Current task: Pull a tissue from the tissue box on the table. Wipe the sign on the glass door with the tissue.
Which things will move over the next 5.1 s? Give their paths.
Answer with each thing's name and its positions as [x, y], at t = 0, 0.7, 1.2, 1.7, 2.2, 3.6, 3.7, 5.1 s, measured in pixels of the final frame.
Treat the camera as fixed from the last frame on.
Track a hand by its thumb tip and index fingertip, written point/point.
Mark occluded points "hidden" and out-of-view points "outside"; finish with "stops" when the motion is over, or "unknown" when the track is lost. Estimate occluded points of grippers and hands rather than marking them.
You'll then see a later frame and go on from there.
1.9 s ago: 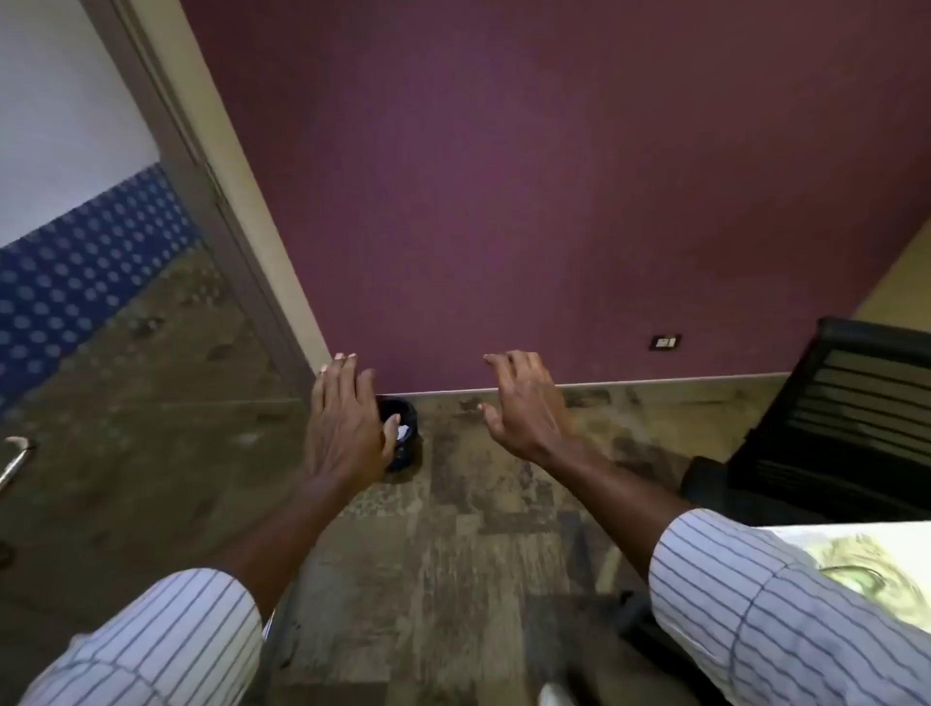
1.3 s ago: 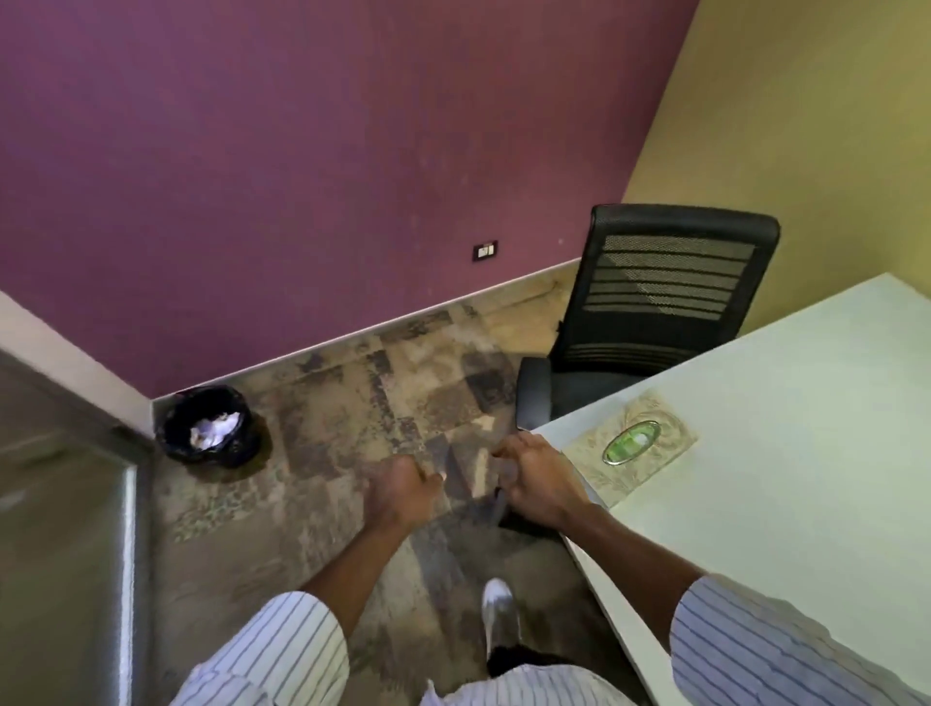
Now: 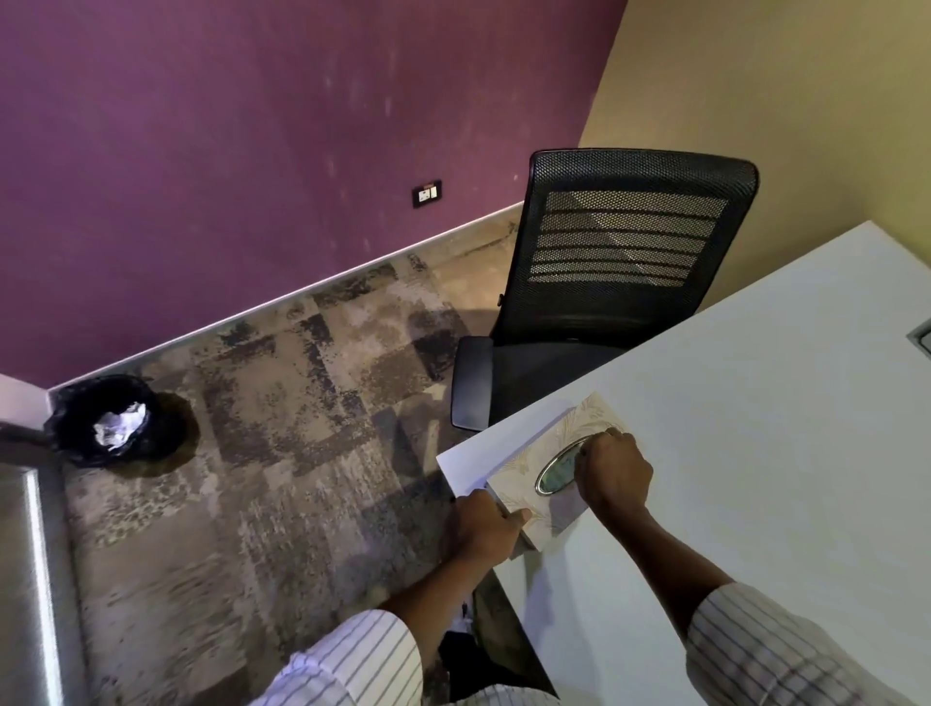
white tissue: hidden hidden hidden [570, 451] [478, 445] outside outside hidden
left hand: [533, 511]/[502, 528] [530, 507]/[491, 501] [531, 508]/[490, 500] [533, 508]/[493, 500] [452, 456]/[483, 468] outside outside unknown
right hand: [595, 460]/[596, 460] [587, 459]/[597, 452] [580, 461]/[592, 459] [588, 446]/[602, 466] [506, 434]/[483, 442] outside outside unknown

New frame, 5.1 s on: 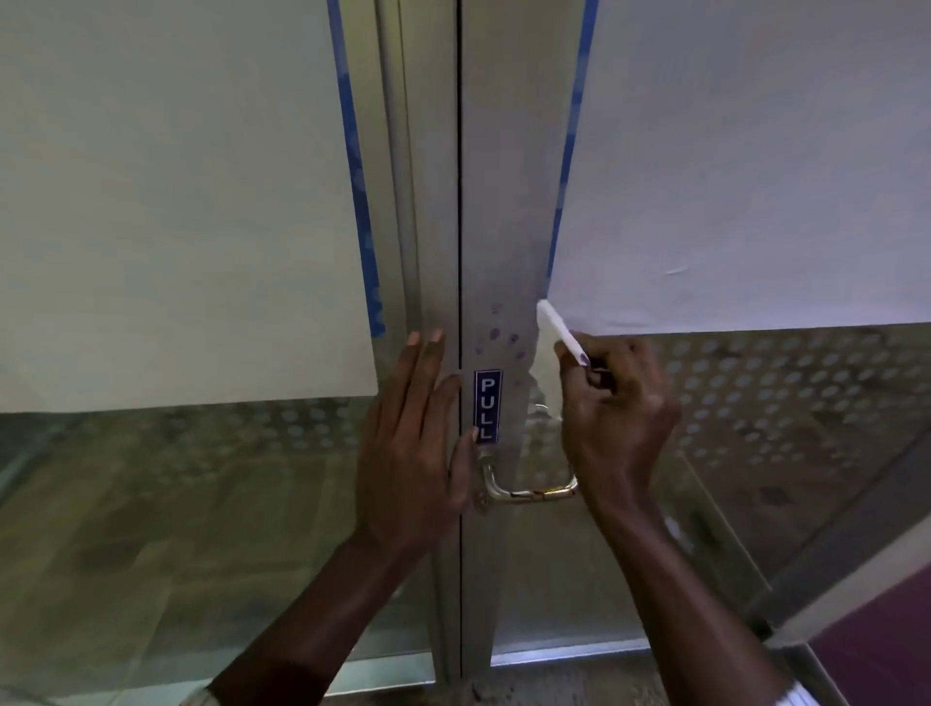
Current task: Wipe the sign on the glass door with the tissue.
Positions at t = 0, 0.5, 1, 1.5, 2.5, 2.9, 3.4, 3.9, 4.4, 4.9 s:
white tissue: [553, 351] [490, 329] [489, 301] [487, 331] [478, 353] [503, 302] [521, 310] [520, 337] [503, 309] [514, 310]
left hand: [467, 428]/[449, 375] [446, 414]/[423, 333] [433, 418]/[419, 339] [426, 422]/[419, 337] [420, 419]/[421, 341] [417, 414]/[421, 343] [418, 417]/[422, 345] [420, 422]/[422, 340] [419, 416]/[422, 341] [408, 419]/[424, 342]
right hand: [571, 356]/[572, 351] [505, 356]/[501, 326] [504, 316]/[502, 301] [511, 340]/[498, 333] [505, 358]/[490, 352] [525, 309]/[515, 303] [539, 314]/[529, 309] [538, 344]/[524, 330] [530, 312]/[512, 302] [530, 304]/[527, 299]

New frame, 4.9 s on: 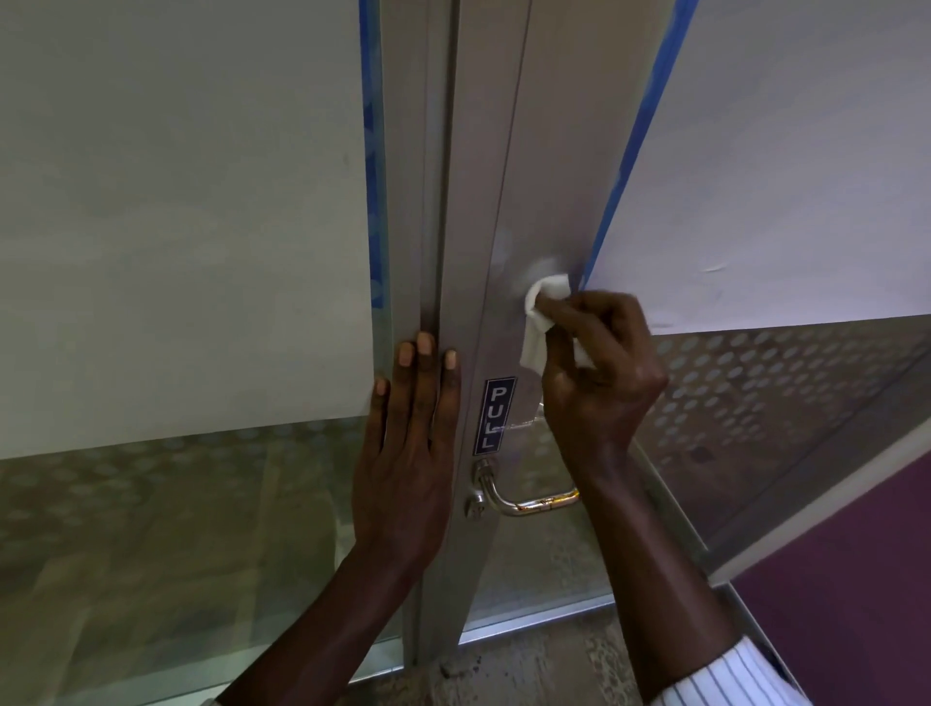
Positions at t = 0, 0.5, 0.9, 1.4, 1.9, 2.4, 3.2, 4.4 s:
white tissue: [543, 314] [518, 352] [527, 396] [515, 428] [517, 409] [503, 365] [530, 369] [547, 313]
left hand: [407, 439]/[433, 352] [418, 435]/[434, 351] [415, 434]/[434, 352] [420, 432]/[433, 351] [423, 433]/[433, 351] [418, 429]/[434, 354] [417, 434]/[435, 353] [424, 430]/[437, 352]
right hand: [564, 307]/[558, 300] [532, 370]/[523, 350] [532, 412]/[530, 403] [516, 434]/[517, 430] [520, 421]/[524, 416] [518, 371]/[516, 371] [536, 377]/[539, 369] [558, 317]/[558, 316]

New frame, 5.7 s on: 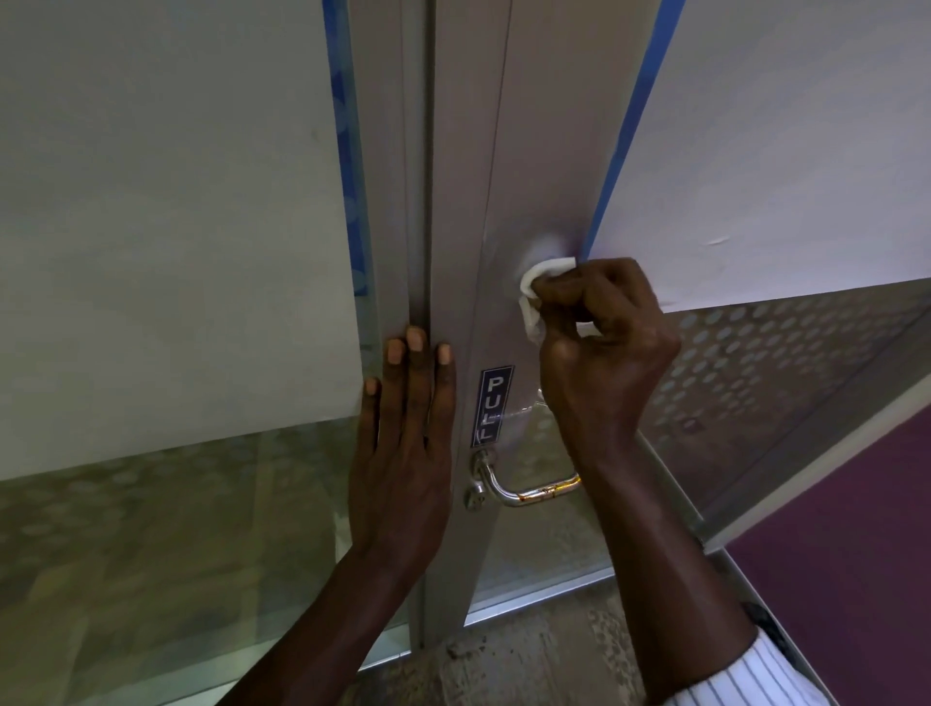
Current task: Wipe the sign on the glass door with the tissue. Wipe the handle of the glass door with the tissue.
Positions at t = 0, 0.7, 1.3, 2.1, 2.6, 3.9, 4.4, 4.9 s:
white tissue: [540, 288] [507, 370] [485, 373] [508, 418] [508, 432] [525, 550] [504, 621] [540, 646]
left hand: [411, 426]/[423, 345] [404, 435]/[427, 344] [408, 432]/[426, 345] [408, 436]/[425, 346] [405, 435]/[427, 345] [491, 513]/[486, 530] [510, 631]/[486, 626] [516, 650]/[509, 633]
right hand: [549, 298]/[550, 292] [523, 379]/[513, 374] [502, 381]/[493, 384] [518, 423]/[514, 420] [511, 436]/[507, 433] [531, 556]/[531, 532] [512, 627]/[517, 601] [565, 644]/[561, 629]

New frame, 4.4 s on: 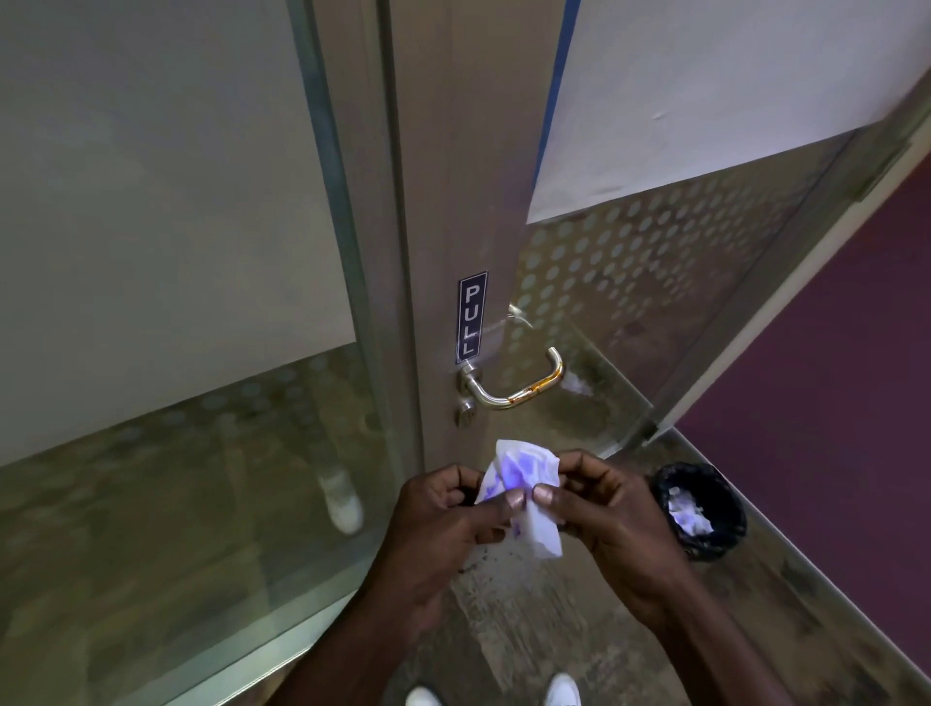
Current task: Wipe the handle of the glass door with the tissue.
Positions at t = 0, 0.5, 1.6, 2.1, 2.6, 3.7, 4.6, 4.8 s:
white tissue: [524, 492] [556, 507] [592, 415] [552, 357] [549, 362] [541, 375] [513, 387] [487, 390]
left hand: [531, 498]/[508, 501] [536, 516]/[528, 505] [550, 435]/[552, 418] [473, 367]/[412, 320] [450, 373]/[401, 307] [448, 377]/[397, 309] [445, 377]/[397, 310] [436, 378]/[394, 309]
right hand: [534, 491]/[530, 476] [577, 497]/[571, 488] [603, 412]/[604, 401] [585, 378]/[560, 356] [599, 395]/[558, 368] [553, 389]/[533, 379] [525, 403]/[500, 392] [506, 414]/[489, 396]

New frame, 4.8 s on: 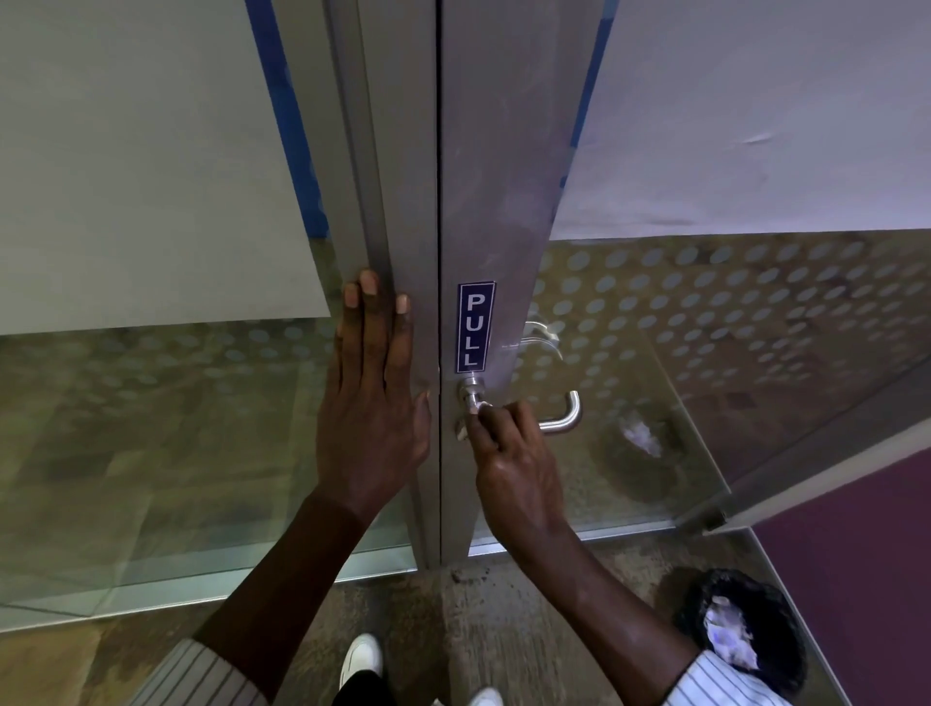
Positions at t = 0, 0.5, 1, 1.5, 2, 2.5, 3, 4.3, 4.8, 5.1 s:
white tissue: [483, 410] [488, 425] [479, 405] [558, 411] [476, 401] [552, 418] [572, 400] [563, 395] [499, 417] [468, 406]
right hand: [494, 443]/[483, 418] [494, 443]/[481, 427] [489, 434]/[480, 408] [589, 439]/[560, 411] [485, 439]/[472, 418] [588, 430]/[554, 405] [570, 418]/[584, 393] [571, 396]/[565, 388] [525, 460]/[490, 424] [487, 446]/[459, 425]

